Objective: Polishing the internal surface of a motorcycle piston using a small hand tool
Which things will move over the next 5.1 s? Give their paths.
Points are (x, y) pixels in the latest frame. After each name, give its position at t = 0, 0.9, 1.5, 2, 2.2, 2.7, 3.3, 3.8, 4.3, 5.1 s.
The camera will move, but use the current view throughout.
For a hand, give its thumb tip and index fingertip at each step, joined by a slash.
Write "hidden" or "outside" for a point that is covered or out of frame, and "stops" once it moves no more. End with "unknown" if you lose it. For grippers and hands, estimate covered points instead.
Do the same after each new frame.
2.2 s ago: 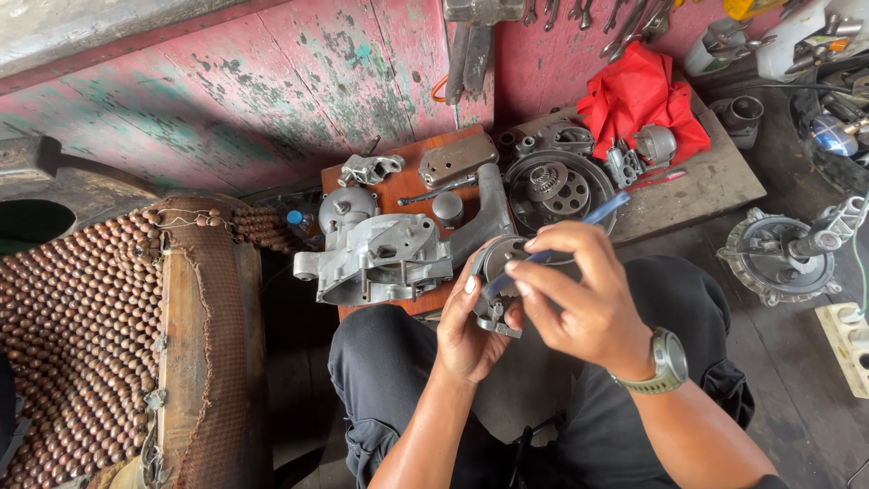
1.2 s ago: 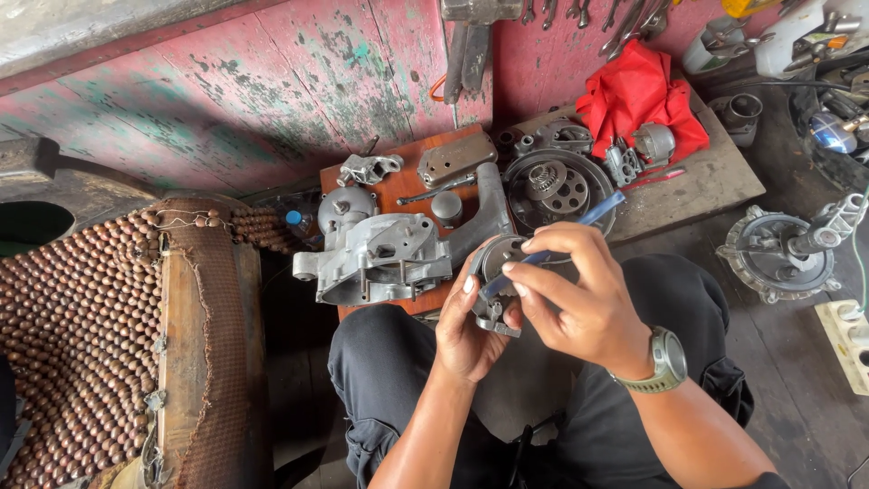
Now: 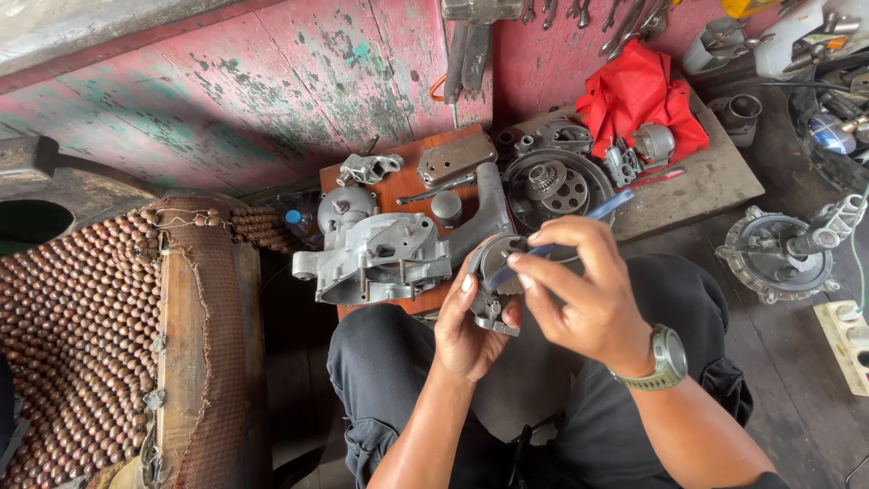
right hand: (528, 267)/(510, 263) (540, 256)/(521, 253) (543, 253)/(524, 251) (523, 273)/(502, 271) (539, 257)/(520, 254) (526, 269)/(508, 268) (526, 272)/(505, 271) (536, 257)/(517, 255) (524, 269)/(506, 268) (536, 257)/(517, 255)

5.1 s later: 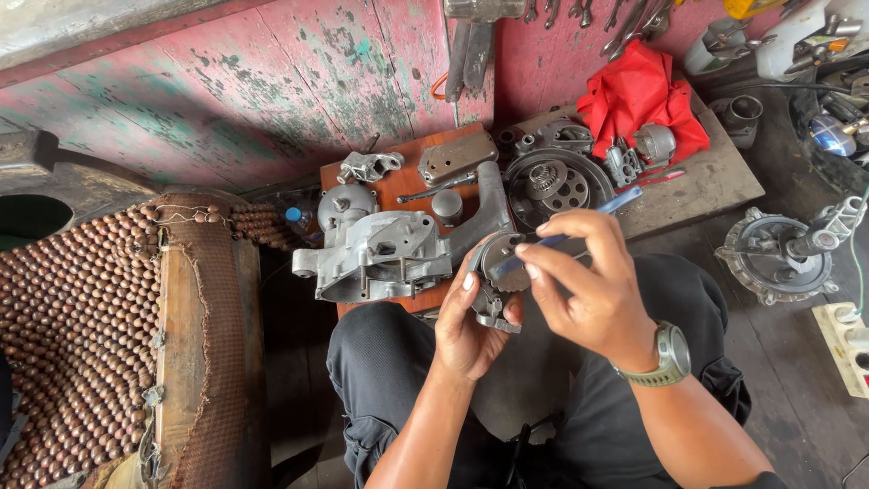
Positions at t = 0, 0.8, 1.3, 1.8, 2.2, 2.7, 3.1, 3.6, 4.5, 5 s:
left hand: (472, 276)/(494, 231) (470, 275)/(493, 230) (472, 275)/(496, 231) (471, 278)/(495, 233) (474, 276)/(497, 232) (473, 275)/(497, 231) (472, 276)/(496, 232) (472, 277)/(495, 233) (470, 289)/(495, 232) (471, 301)/(494, 231)

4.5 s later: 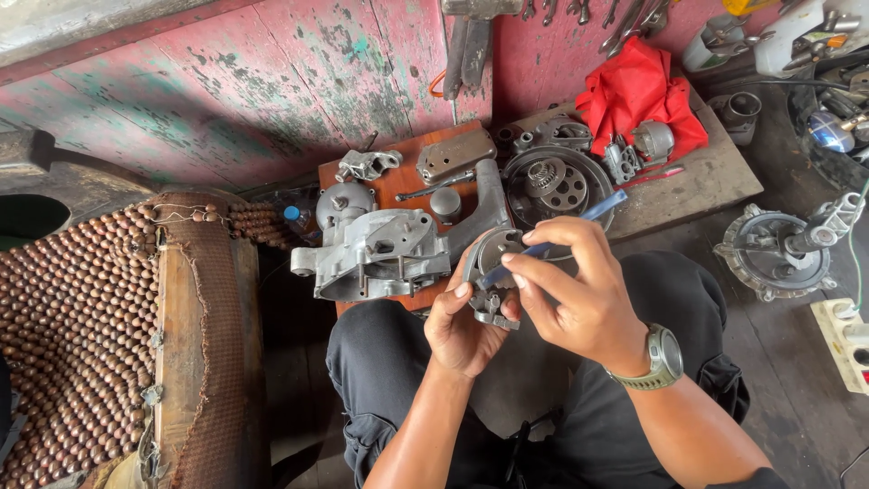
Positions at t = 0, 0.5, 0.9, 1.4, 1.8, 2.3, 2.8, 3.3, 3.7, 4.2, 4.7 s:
right hand: (524, 266)/(505, 264) (539, 253)/(521, 249) (540, 255)/(522, 248) (533, 263)/(514, 260) (540, 254)/(520, 252) (522, 267)/(505, 260) (524, 268)/(501, 267) (528, 262)/(514, 256) (529, 266)/(513, 259) (535, 263)/(514, 260) (527, 272)/(503, 270)

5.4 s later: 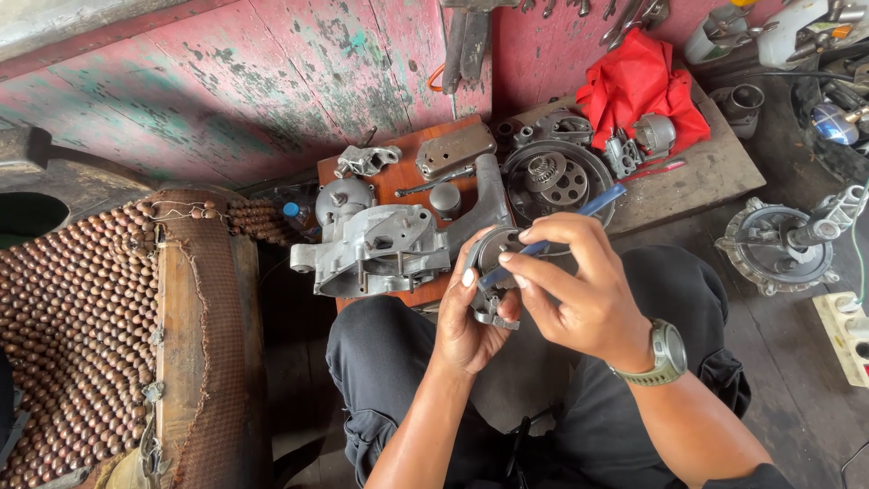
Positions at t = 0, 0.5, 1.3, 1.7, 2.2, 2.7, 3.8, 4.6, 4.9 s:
left hand: (470, 272)/(490, 226) (472, 272)/(486, 228) (470, 272)/(486, 229) (473, 274)/(488, 229) (470, 274)/(481, 229) (472, 284)/(482, 230) (484, 286)/(486, 228) stops
right hand: (526, 265)/(504, 264) (536, 254)/(513, 251) (531, 256)/(508, 254) (537, 251)/(516, 246) (529, 260)/(507, 253) (526, 262)/(507, 256) (538, 252)/(516, 246) stops

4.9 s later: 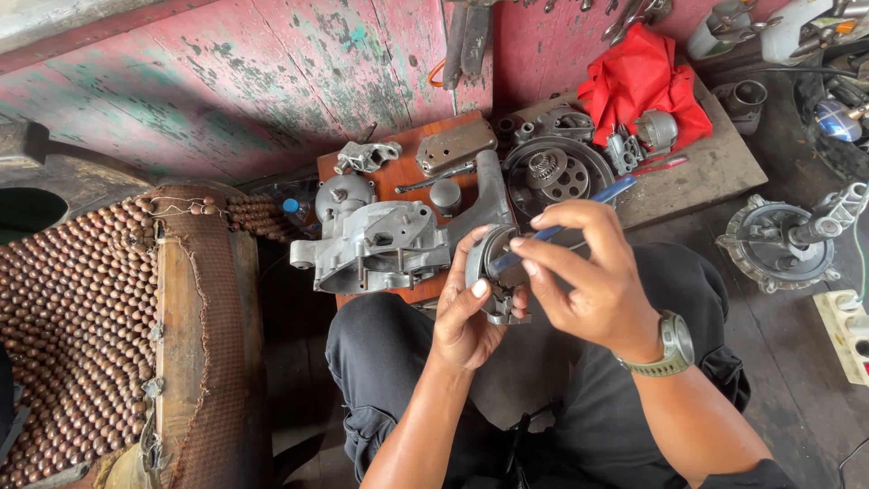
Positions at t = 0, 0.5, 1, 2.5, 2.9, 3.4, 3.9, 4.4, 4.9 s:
thin blue hand file: (562, 223) (554, 232) (566, 221) (563, 223) (553, 233) (557, 228) (561, 224) (549, 233) (547, 235)
right hand: (534, 254)/(515, 248) (527, 263)/(506, 258) (539, 250)/(519, 244) (536, 253)/(517, 247) (528, 264)/(506, 257) (534, 258)/(513, 250) (539, 255)/(517, 245) (528, 265)/(503, 249) (527, 271)/(498, 255)

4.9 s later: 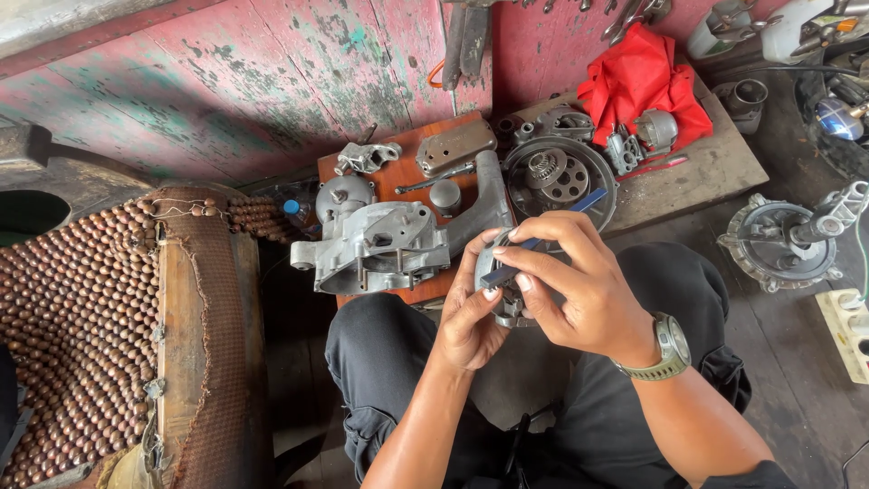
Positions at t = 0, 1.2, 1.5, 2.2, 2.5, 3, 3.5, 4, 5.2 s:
thin blue hand file: (545, 235) (551, 230) (560, 225) (555, 227) (559, 222) (562, 220) (556, 226) (562, 225) (566, 217)
right hand: (525, 271)/(496, 255) (532, 261)/(510, 249) (539, 253)/(517, 242) (536, 254)/(514, 247) (536, 254)/(513, 246) (539, 250)/(514, 243) (536, 254)/(513, 246) (539, 249)/(520, 241) (540, 247)/(517, 243)

